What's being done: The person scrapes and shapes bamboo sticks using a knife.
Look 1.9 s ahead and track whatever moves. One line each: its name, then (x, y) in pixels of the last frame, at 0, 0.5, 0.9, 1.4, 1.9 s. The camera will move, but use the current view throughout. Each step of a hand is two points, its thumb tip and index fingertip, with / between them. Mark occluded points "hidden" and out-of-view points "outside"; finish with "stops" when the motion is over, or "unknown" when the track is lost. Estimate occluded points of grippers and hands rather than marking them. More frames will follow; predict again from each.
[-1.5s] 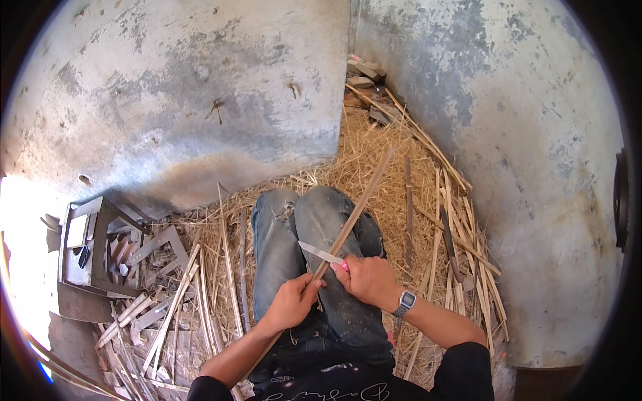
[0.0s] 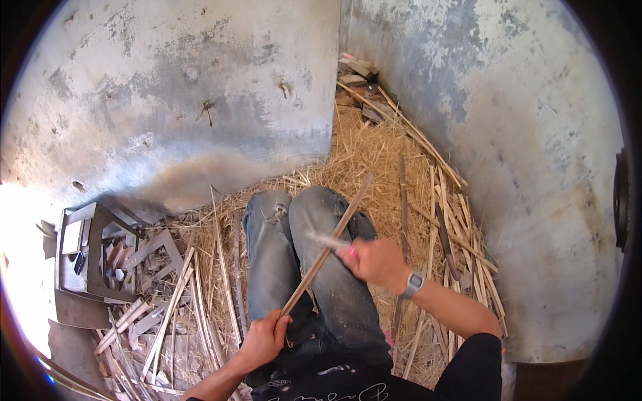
pink-handled knife: (335, 244) (338, 234) (346, 213) (362, 193) (387, 162)
right hand: (347, 241)/(370, 249) (344, 243)/(366, 245) (351, 223)/(373, 227) (365, 205)/(382, 213) (389, 176)/(404, 195)

